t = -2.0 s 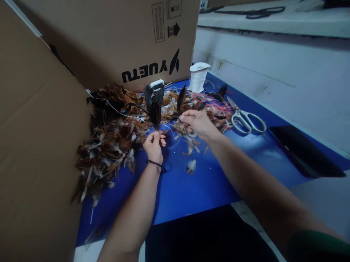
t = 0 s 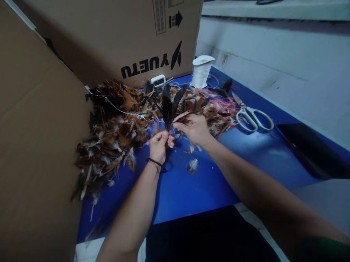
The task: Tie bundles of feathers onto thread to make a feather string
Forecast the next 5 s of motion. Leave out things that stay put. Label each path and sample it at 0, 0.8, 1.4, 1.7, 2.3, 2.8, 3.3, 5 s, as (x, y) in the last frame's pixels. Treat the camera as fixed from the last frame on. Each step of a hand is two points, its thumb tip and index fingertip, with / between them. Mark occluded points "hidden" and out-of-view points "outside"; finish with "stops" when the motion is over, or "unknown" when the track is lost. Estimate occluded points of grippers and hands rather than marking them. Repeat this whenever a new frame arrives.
bundle of black feathers: (167, 111) (171, 110) (149, 106) (146, 105) (135, 108) (141, 107) (145, 105) (150, 106)
left hand: (168, 131)/(170, 134) (171, 132)/(171, 136) (155, 129)/(158, 134) (152, 129)/(155, 134) (145, 128)/(149, 133) (152, 128)/(153, 134) (157, 128)/(156, 135) (159, 130)/(160, 135)
right hand: (171, 124)/(174, 124) (171, 125)/(177, 126) (191, 129)/(188, 130) (181, 130)/(180, 132) (190, 99)/(190, 101) (195, 112)/(189, 108) (181, 131)/(173, 130) (236, 80)/(236, 84)

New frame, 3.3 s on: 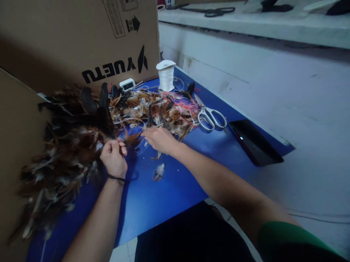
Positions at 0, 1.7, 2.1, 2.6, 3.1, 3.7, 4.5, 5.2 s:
bundle of black feathers: (101, 115) (111, 115) (122, 117) (130, 117) (138, 119) (134, 118) (145, 122) (161, 120)
small red rubber band: hidden (196, 87) (152, 116) (139, 143) (139, 144) (138, 143) (138, 141) (140, 141)
left hand: (117, 138)/(119, 145) (122, 139)/(125, 144) (126, 139)/(130, 144) (130, 139)/(135, 143) (137, 141)/(140, 145) (135, 142)/(137, 144) (136, 142)/(139, 148) (144, 145)/(148, 146)
right hand: (147, 137)/(141, 137) (196, 84)/(196, 88) (154, 116)/(153, 118) (139, 142)/(144, 142) (142, 146)/(143, 147) (144, 145)/(143, 146) (142, 141)/(142, 144) (141, 139)/(144, 141)

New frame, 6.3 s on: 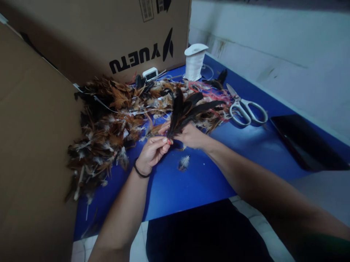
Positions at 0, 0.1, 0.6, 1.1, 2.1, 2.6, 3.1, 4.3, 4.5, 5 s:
bundle of black feathers: (182, 115) (181, 115) (174, 111) (179, 110) (157, 107) (154, 106) (158, 105) (170, 111) (175, 110) (172, 110)
small red rubber band: (170, 140) (169, 141) (166, 133) (165, 134) (155, 132) (153, 131) (156, 131) (160, 133) stops
left hand: (168, 140)/(169, 142) (168, 140)/(169, 142) (165, 133)/(165, 137) (163, 134)/(165, 134) (155, 130)/(154, 130) (152, 128)/(151, 129) (155, 127)/(155, 129) (160, 131)/(161, 131) stops
right hand: (165, 137)/(160, 136) (166, 135)/(162, 135) (172, 131)/(170, 134) (169, 136)/(168, 140) (171, 165)/(167, 163) (168, 135)/(160, 133) unknown

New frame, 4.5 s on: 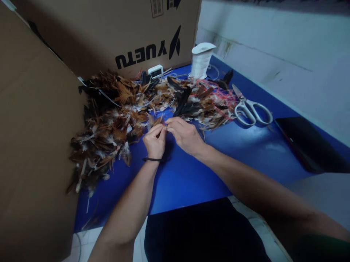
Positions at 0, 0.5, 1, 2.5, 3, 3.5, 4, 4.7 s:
bundle of black feathers: (182, 106) (178, 106) (177, 106) (172, 116) (168, 118) stops
small red rubber band: (166, 127) (167, 127) (166, 128) (168, 132) (171, 132) stops
left hand: (166, 128)/(167, 127) (163, 127)/(166, 127) (166, 128)/(162, 127) (171, 130)/(164, 130) (175, 134)/(170, 134) (177, 134)/(172, 136) (175, 133)/(171, 135) (173, 132)/(169, 133)
right hand: (170, 128)/(167, 131) (172, 126)/(170, 129) (172, 128)/(170, 131) (173, 130)/(172, 133) (175, 130)/(172, 133) (174, 132)/(173, 135) (175, 130)/(171, 132) (178, 132)/(174, 131)

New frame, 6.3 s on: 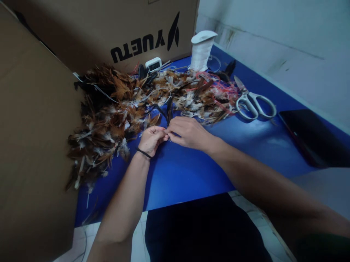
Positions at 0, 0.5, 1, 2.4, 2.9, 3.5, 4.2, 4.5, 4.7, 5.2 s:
bundle of black feathers: (167, 113) (174, 110) (176, 109) (176, 103) (179, 100) (180, 100) (186, 97) (191, 96) (194, 97) (188, 98)
left hand: (169, 133)/(164, 131) (172, 132)/(164, 131) (170, 131)/(165, 133) (167, 129)/(164, 133) (168, 130)/(164, 132) (169, 131)/(167, 133) (167, 127)/(161, 127) (166, 126)/(159, 128) (165, 125)/(156, 126) (164, 125)/(161, 125)
right hand: (169, 132)/(169, 135) (174, 127)/(168, 128) (174, 129)/(171, 128) (173, 128)/(173, 121) (175, 129)/(175, 120) (176, 130)/(174, 120) (176, 129)/(177, 118) (176, 130)/(177, 120) (175, 130)/(177, 120) (174, 129)/(171, 120)

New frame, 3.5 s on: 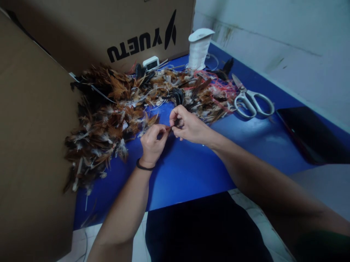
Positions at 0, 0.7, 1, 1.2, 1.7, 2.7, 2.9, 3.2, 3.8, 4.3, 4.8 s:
bundle of black feathers: (178, 99) (184, 96) (189, 96) (192, 96) (186, 97) (184, 94) (173, 94) (159, 95) (113, 96) (94, 103) (94, 103)
small red rubber band: (170, 128) (169, 127) (168, 127) (167, 128) (166, 125) (169, 127) (167, 126) (159, 120) (129, 114) hidden hidden
left hand: (167, 131)/(166, 133) (165, 127)/(160, 128) (164, 126)/(157, 128) (163, 125)/(155, 127) (162, 125)/(159, 125) (167, 125)/(169, 131) (168, 126)/(169, 132) (162, 123)/(162, 125) (134, 116)/(136, 118) (133, 115)/(130, 117) (139, 117)/(135, 115)
right hand: (175, 130)/(172, 120) (175, 129)/(175, 117) (174, 129)/(176, 119) (173, 130)/(175, 120) (173, 129)/(169, 120) (176, 126)/(172, 124) (175, 125)/(172, 128) (171, 126)/(171, 125) (171, 128)/(169, 126) (168, 131)/(164, 129) (145, 174)/(148, 170)

